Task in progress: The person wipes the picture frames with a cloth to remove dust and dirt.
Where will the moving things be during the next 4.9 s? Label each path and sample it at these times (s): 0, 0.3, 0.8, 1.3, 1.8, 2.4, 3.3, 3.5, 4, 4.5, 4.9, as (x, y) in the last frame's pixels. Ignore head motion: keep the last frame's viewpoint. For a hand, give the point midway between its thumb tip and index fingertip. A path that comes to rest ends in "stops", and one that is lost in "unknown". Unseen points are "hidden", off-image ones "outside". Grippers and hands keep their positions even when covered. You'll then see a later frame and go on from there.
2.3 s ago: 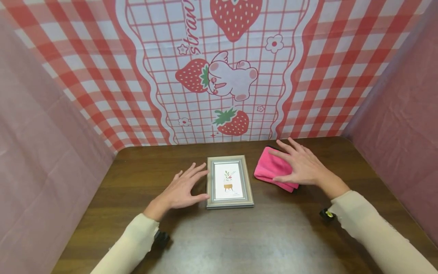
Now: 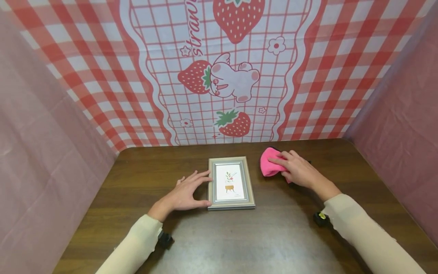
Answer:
pink cleaning cloth: (273, 162) (271, 164) (262, 170) (254, 177) (250, 185) (250, 185) (246, 168) (246, 166) (246, 167) (246, 174) (249, 185)
right hand: (278, 165) (277, 167) (268, 173) (260, 181) (255, 194) (255, 195) (250, 173) (250, 171) (250, 172) (252, 180) (254, 193)

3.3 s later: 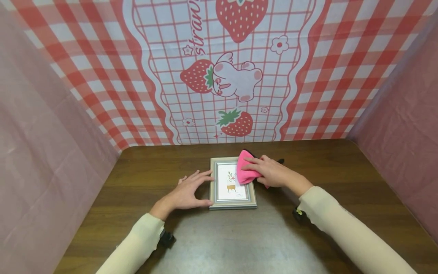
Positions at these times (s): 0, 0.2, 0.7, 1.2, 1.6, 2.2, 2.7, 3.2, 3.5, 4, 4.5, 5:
pink cleaning cloth: (248, 167) (248, 166) (248, 167) (248, 174) (251, 185) (252, 191) (250, 182) (248, 169) (247, 166) (247, 166) (248, 174) (250, 184)
right hand: (252, 173) (252, 171) (252, 172) (254, 180) (256, 193) (258, 200) (255, 190) (253, 175) (252, 170) (253, 172) (253, 179) (255, 192)

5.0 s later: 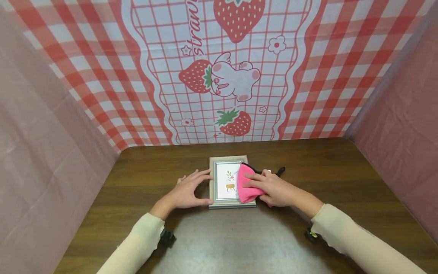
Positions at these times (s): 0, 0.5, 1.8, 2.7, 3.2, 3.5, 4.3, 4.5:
pink cleaning cloth: (249, 183) (250, 191) (256, 164) (251, 156) (245, 157) (243, 157) (243, 159) (244, 161)
right hand: (254, 191) (257, 199) (262, 168) (257, 156) (249, 157) (246, 156) (248, 160) (248, 162)

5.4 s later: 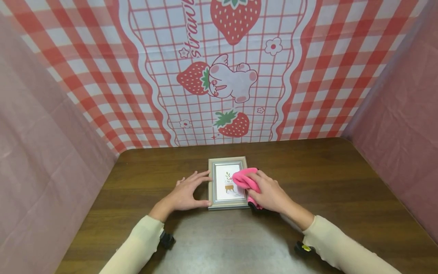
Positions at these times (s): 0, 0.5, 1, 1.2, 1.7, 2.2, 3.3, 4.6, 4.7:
pink cleaning cloth: (246, 180) (246, 180) (244, 172) (243, 169) (241, 158) (241, 158) (243, 171) (245, 179) (244, 176)
right hand: (251, 182) (251, 184) (249, 173) (248, 168) (247, 158) (247, 158) (249, 171) (250, 178) (249, 176)

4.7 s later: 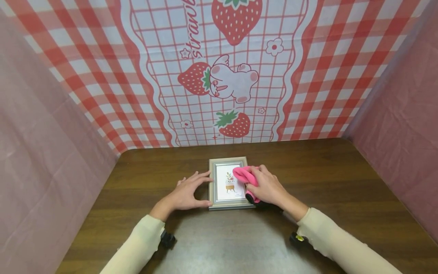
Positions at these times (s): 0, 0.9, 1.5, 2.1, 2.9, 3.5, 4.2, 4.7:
pink cleaning cloth: (245, 177) (243, 158) (244, 156) (250, 147) (242, 154) (240, 161) (239, 160) (236, 160)
right hand: (250, 176) (248, 160) (248, 159) (253, 150) (247, 156) (245, 163) (245, 162) (241, 162)

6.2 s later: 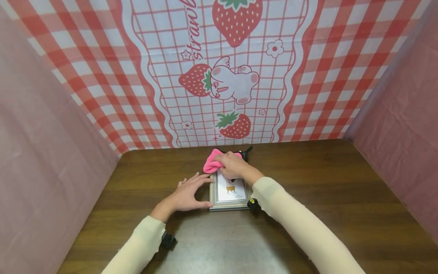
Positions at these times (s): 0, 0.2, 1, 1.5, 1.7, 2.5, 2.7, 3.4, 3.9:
pink cleaning cloth: (216, 161) (215, 161) (225, 161) (237, 159) (236, 160) (229, 160) (224, 161) (213, 161) (214, 161)
right hand: (220, 163) (219, 163) (229, 163) (241, 161) (241, 160) (235, 161) (229, 163) (217, 164) (219, 163)

